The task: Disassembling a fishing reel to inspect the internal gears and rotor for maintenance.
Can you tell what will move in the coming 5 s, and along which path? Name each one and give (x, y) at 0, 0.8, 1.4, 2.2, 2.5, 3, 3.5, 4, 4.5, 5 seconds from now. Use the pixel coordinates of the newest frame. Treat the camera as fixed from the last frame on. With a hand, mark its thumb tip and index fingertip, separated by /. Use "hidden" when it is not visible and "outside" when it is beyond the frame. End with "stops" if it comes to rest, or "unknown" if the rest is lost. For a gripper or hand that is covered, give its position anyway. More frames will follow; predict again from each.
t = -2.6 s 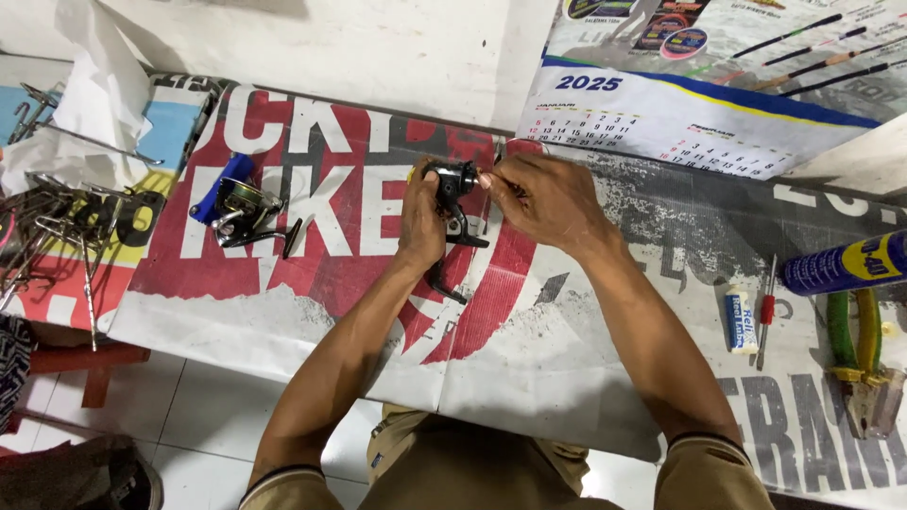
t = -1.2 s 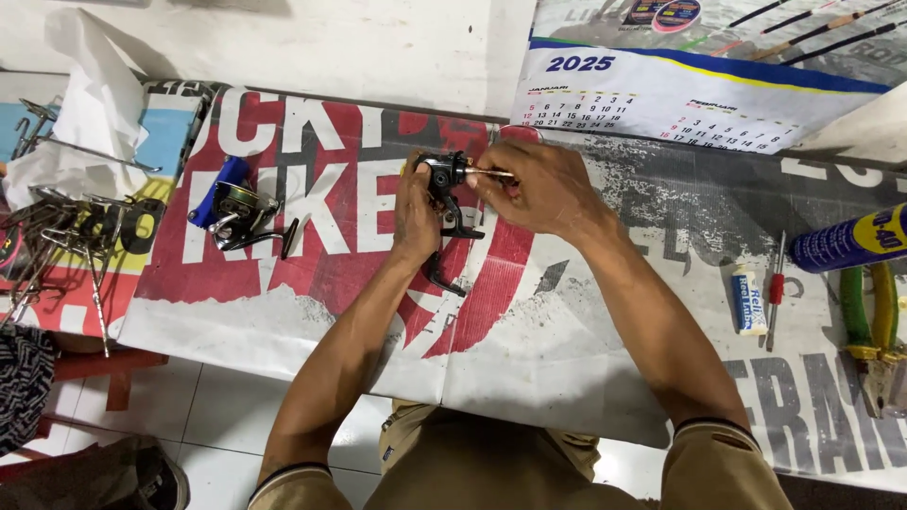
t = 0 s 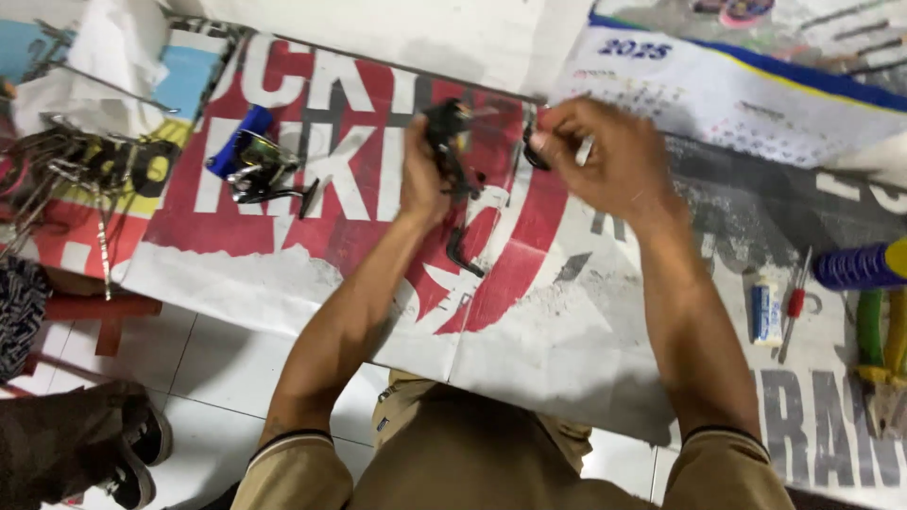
black fishing reel body with shaft: (445, 130) (416, 117) (388, 121) (382, 107) (387, 108) (382, 111) (394, 114) (400, 112) stops
left hand: (418, 118)/(450, 135) (388, 114)/(425, 122) (359, 113)/(386, 122) (352, 116)/(387, 108) (352, 116)/(392, 109) (351, 118)/(386, 116) (361, 118)/(398, 123) (367, 115)/(402, 118) (382, 111)/(418, 132) (377, 109)/(414, 131)
right hand: (543, 139)/(549, 130) (635, 233)/(639, 226) (631, 240)/(633, 229) (628, 242)/(629, 232) (633, 240)/(634, 229) (601, 257)/(600, 232) (496, 216)/(492, 192) (484, 182)/(469, 176) (494, 167)/(486, 153) (501, 166)/(494, 152)

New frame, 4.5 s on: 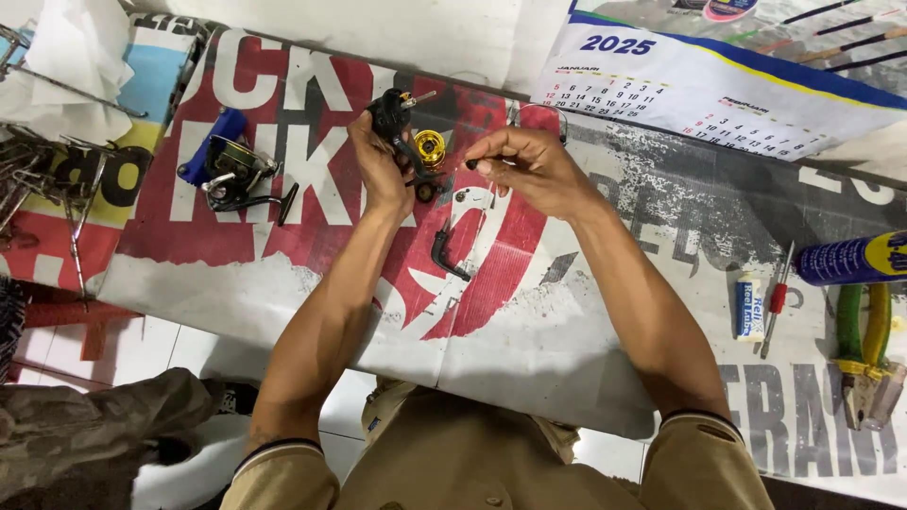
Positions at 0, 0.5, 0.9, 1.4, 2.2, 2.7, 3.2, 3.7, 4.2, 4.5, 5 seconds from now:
black fishing reel body with shaft: (390, 115) (387, 114) (388, 114) (391, 115) (365, 105) (375, 108) (397, 122) (422, 131) (424, 131) (428, 132) (435, 133)
left hand: (363, 110)/(402, 131) (358, 107)/(398, 129) (360, 108)/(399, 126) (362, 108)/(401, 129) (335, 109)/(374, 113) (345, 110)/(382, 122) (371, 103)/(407, 113) (393, 126)/(392, 103) (397, 124)/(419, 117) (397, 122)/(417, 113) (416, 119)/(437, 127)
right hand: (481, 168)/(472, 154) (488, 167)/(481, 153) (476, 175)/(470, 153) (480, 174)/(470, 154) (472, 186)/(456, 170) (454, 195)/(437, 175) (470, 171)/(452, 141) (462, 138)/(464, 127) (463, 139)/(466, 126) (472, 129)/(469, 138) (480, 123)/(476, 132)

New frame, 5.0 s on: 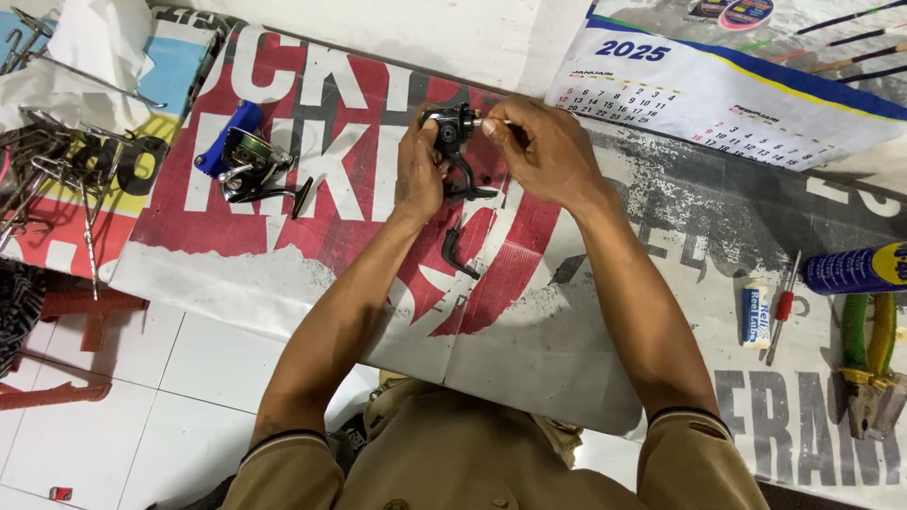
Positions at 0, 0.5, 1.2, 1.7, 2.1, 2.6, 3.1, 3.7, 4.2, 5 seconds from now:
black fishing reel body with shaft: (451, 132) (444, 106) (427, 101) (439, 115) (434, 109) (447, 112) (446, 111) (448, 122) (446, 122) (424, 115)
small stained brownish rag: hidden (442, 150) (443, 153) (457, 116) (436, 141) (445, 123) (446, 126) (473, 106) (485, 92) (430, 156)
left hand: (432, 118)/(452, 126) (418, 115)/(445, 135) (433, 117)/(447, 94) (415, 132)/(445, 98) (425, 133)/(450, 100) (447, 143)/(450, 125) (439, 140)/(442, 122) (439, 140)/(447, 107) (428, 131)/(445, 97) (404, 125)/(444, 99)
right hand: (496, 123)/(492, 132) (525, 90)/(531, 85) (446, 153)/(435, 141) (470, 128)/(461, 110) (442, 155)/(434, 142) (463, 133)/(446, 114) (463, 138)/(443, 125) (481, 127)/(468, 118) (499, 116)/(483, 109) (444, 159)/(433, 158)

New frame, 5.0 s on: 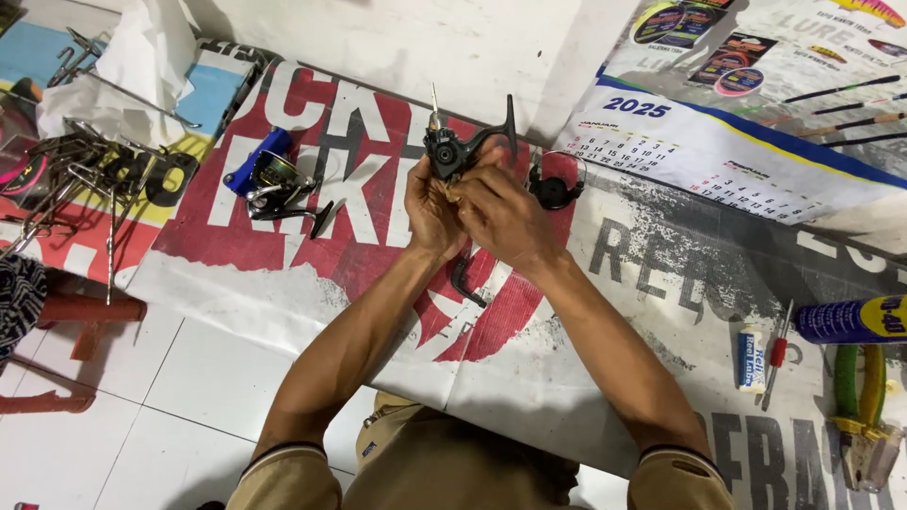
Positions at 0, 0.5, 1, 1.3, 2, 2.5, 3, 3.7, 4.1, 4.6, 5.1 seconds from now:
black fishing reel body with shaft: (448, 153) (461, 152) (442, 158) (438, 165) (452, 175) (462, 168) (466, 175) (477, 188) stops
left hand: (429, 161)/(467, 140) (439, 162)/(474, 152) (422, 163)/(452, 144) (426, 171)/(452, 157) (430, 158)/(458, 181) (392, 139)/(448, 166) (430, 155)/(474, 193) (452, 169)/(456, 204) (471, 174)/(474, 202) (471, 172)/(468, 208) (469, 171)/(468, 214)
right hand: (464, 194)/(453, 193) (462, 192)/(451, 190) (458, 207)/(445, 200) (449, 211)/(435, 201) (485, 195)/(480, 184) (498, 188)/(499, 176) (500, 186)/(493, 175) (501, 181)/(500, 165) (511, 177)/(508, 167) (507, 176)/(506, 166) (505, 170)/(501, 163)

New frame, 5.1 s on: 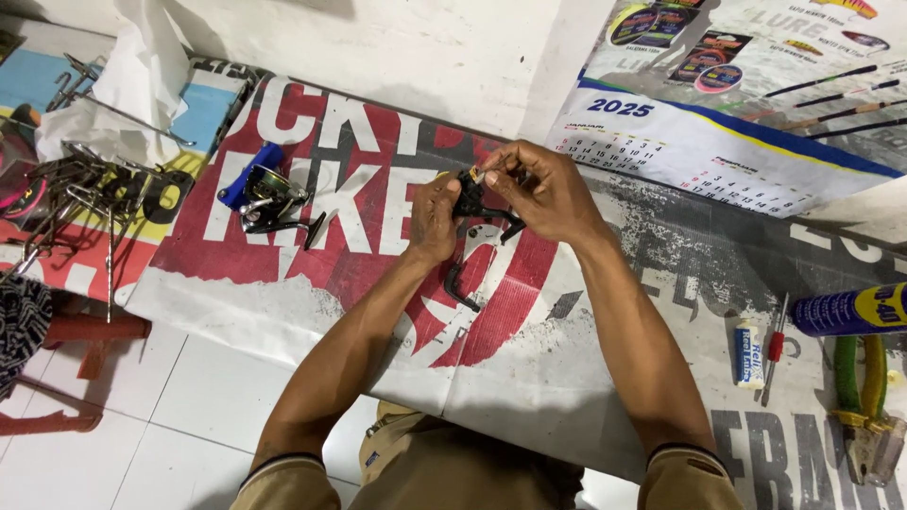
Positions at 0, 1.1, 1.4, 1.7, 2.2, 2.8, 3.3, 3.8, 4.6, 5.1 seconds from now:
black fishing reel body with shaft: (466, 195) (468, 199) (468, 197) (468, 197) (465, 195) (414, 170) (385, 166) (392, 167) (398, 168) (415, 178)
left hand: (455, 176)/(457, 218) (460, 178)/(454, 215) (457, 175)/(452, 211) (456, 172)/(467, 213) (447, 173)/(463, 210) (429, 164)/(439, 182) (393, 158)/(400, 168) (404, 158)/(412, 176) (416, 157)/(422, 180) (434, 173)/(431, 190)
right hand: (488, 173)/(484, 167) (493, 179)/(491, 170) (491, 178)/(490, 167) (492, 176)/(492, 167) (485, 171)/(483, 164) (475, 157)/(477, 135) (551, 89)/(529, 90) (463, 140)/(463, 148) (490, 161)/(483, 159) (493, 89)/(516, 120)

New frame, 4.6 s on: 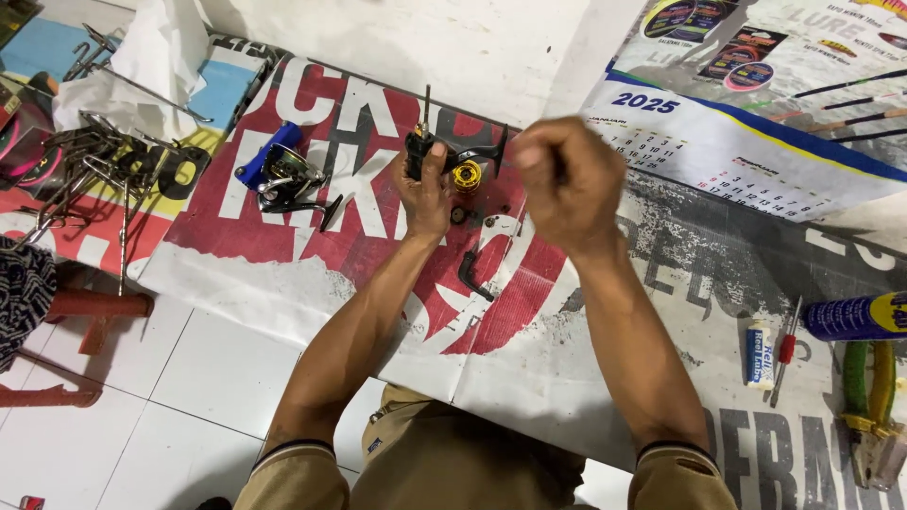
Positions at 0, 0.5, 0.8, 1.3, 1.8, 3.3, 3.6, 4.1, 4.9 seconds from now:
black fishing reel body with shaft: (422, 153) (439, 163) (423, 153) (428, 158) (467, 173) (476, 179) (474, 178) (479, 179) (489, 167)
left hand: (441, 142)/(445, 166) (460, 159)/(454, 177) (440, 144)/(442, 164) (448, 151)/(441, 179) (493, 172)/(484, 175) (503, 179)/(486, 188) (500, 177)/(483, 188) (505, 178)/(492, 185) (496, 164)/(496, 177)
right hand: (524, 145)/(515, 145) (531, 73)/(550, 107) (532, 63)/(531, 91) (511, 92)/(526, 109) (486, 158)/(494, 130) (506, 162)/(504, 155) (507, 165)/(505, 154) (504, 160)/(505, 151) (509, 149)/(511, 150)

